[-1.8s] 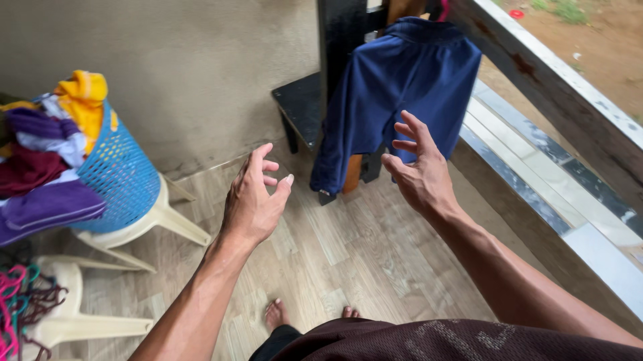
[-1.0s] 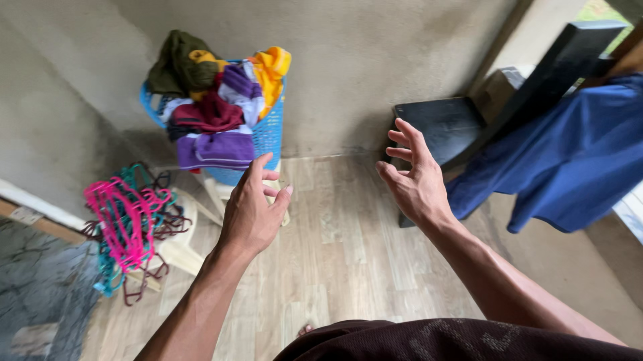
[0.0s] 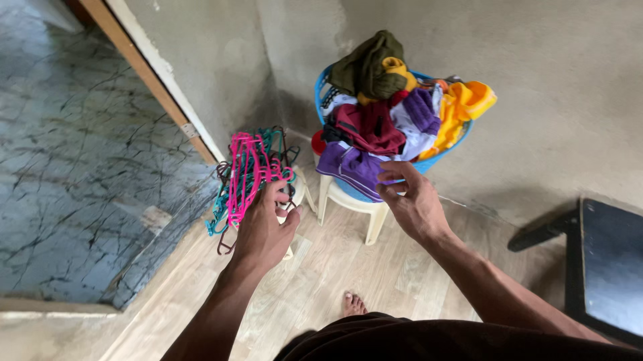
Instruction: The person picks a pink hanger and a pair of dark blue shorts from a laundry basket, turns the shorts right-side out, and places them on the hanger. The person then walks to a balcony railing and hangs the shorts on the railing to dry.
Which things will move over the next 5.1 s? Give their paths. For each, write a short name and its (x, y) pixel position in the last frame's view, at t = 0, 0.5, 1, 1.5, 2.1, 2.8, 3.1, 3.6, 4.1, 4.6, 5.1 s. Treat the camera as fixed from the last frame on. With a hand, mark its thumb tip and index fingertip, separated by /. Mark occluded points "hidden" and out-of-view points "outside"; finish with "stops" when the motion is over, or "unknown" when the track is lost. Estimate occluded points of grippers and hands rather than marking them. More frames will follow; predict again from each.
pink plastic hanger: (251, 175) (251, 175) (251, 175) (251, 175) (268, 176) (265, 165) (257, 142) (307, 78) (378, 79) (403, 71) (402, 80)
white and purple shorts: (407, 138) (407, 138) (407, 138) (407, 138) (407, 138) (407, 138) (407, 138) (407, 138) (407, 138) (407, 138) (412, 125)
left hand: (299, 210)/(283, 182) (297, 184)/(282, 164) (281, 161)/(273, 153) (279, 188)/(273, 179) (282, 212)/(291, 215) (279, 185)/(274, 177) (256, 158)/(259, 146) (282, 91)/(281, 70) (368, 118)/(354, 69) (389, 114)/(377, 58) (375, 119)/(386, 74)
right hand: (384, 187)/(385, 168) (367, 157)/(368, 143) (322, 139)/(322, 135) (300, 162)/(297, 151) (302, 167)/(302, 158) (296, 162)/(297, 151) (292, 153)/(294, 145) (322, 96)/(322, 103) (382, 95)/(377, 98) (420, 109)/(433, 104) (424, 126)/(434, 122)

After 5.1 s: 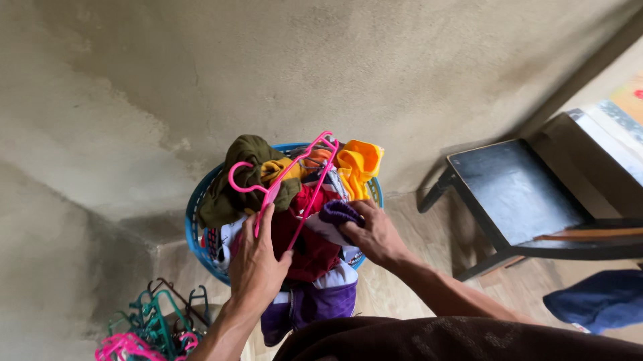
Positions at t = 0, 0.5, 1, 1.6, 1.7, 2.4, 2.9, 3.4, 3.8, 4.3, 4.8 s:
pink plastic hanger: (289, 196) (279, 186) (287, 185) (283, 189) (282, 188) (287, 197) (292, 211) stops
white and purple shorts: (332, 233) (340, 231) (405, 190) (385, 213) (392, 212) (450, 257) (492, 289) outside outside (545, 329) (517, 330)
left hand: (290, 256)/(267, 202) (278, 238)/(259, 187) (284, 240)/(268, 189) (281, 245)/(265, 197) (280, 247)/(264, 200) (309, 248)/(290, 206) (397, 265)/(386, 236) (605, 310)/(575, 306) (628, 304)/(593, 297) (514, 258)/(522, 269) (545, 244)/(553, 251)
right hand: (345, 226)/(347, 212) (377, 170)/(375, 176) (513, 98)/(511, 104) (440, 157)/(441, 155) (465, 157)/(465, 157) (570, 201)/(574, 205) (637, 244)/(637, 249) (625, 277)/(616, 275) (620, 282)/(574, 276) outside/(607, 260) (542, 294)/(521, 283)

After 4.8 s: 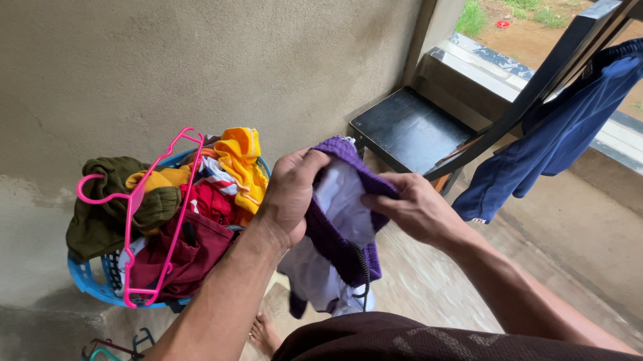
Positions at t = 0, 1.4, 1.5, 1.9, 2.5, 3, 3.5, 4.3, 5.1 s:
white and purple shorts: (337, 226) (342, 226) (344, 225) (355, 210) (339, 219) (352, 209) (355, 202) (359, 230) (371, 219)
left hand: (330, 152)/(342, 156) (337, 161)/(347, 160) (336, 182)/(335, 177) (329, 221)/(327, 220) (305, 154)/(320, 157) (322, 212)/(314, 189) (297, 169)/(314, 167) (337, 218)/(326, 194) (348, 245)/(347, 223)
right hand: (364, 195)/(358, 195) (347, 200)/(340, 192) (359, 180)/(350, 182) (365, 149)/(355, 160) (363, 188)/(355, 176) (386, 148)/(373, 154) (403, 154)/(393, 154) (371, 161)/(358, 161) (388, 153)/(372, 156)

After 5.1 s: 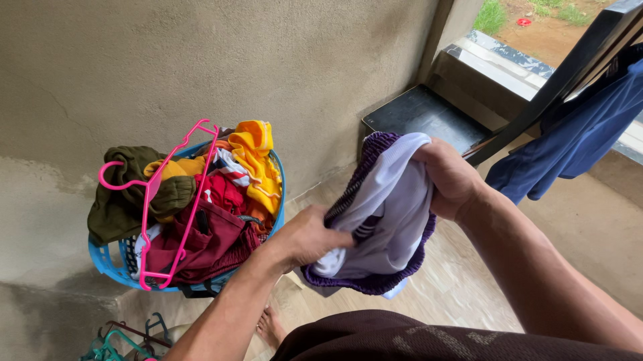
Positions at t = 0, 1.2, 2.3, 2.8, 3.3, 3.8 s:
white and purple shorts: (380, 216) (335, 206) (357, 200) (366, 169) (347, 215) (335, 225)
left hand: (356, 241)/(356, 219) (281, 173)/(301, 168) (346, 225)/(329, 227) (291, 205)/(295, 201) (271, 171)/(286, 171) (347, 169)/(363, 162)
right hand: (399, 149)/(383, 152) (398, 147)/(392, 146) (370, 133)/(373, 121) (432, 109)/(441, 96) (447, 182)/(449, 181) (345, 208)/(361, 167)

